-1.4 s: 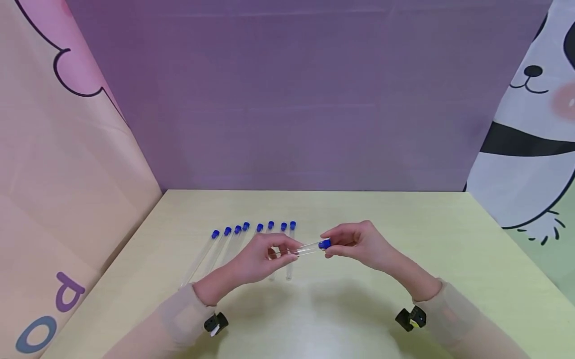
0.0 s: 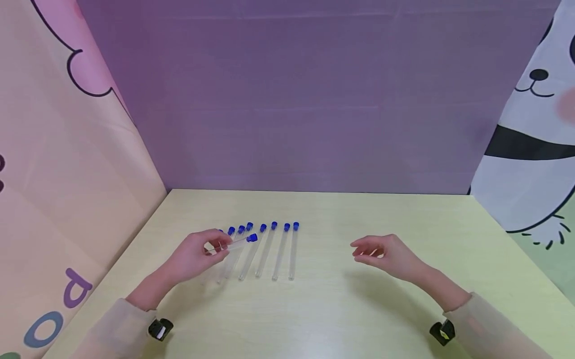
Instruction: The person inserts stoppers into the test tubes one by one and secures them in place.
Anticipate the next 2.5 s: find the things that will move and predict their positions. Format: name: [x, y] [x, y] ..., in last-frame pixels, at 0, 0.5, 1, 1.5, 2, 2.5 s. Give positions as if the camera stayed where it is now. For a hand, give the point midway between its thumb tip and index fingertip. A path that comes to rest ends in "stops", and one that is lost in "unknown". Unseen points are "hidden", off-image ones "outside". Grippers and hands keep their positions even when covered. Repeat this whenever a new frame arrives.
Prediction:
clear test tube with blue stopper: [230, 246] [205, 245] [192, 250] [186, 257] stops
left hand: [224, 248] [202, 243] [193, 242] stops
right hand: [343, 252] [344, 255] [344, 254] [342, 254] [327, 247] [316, 246]

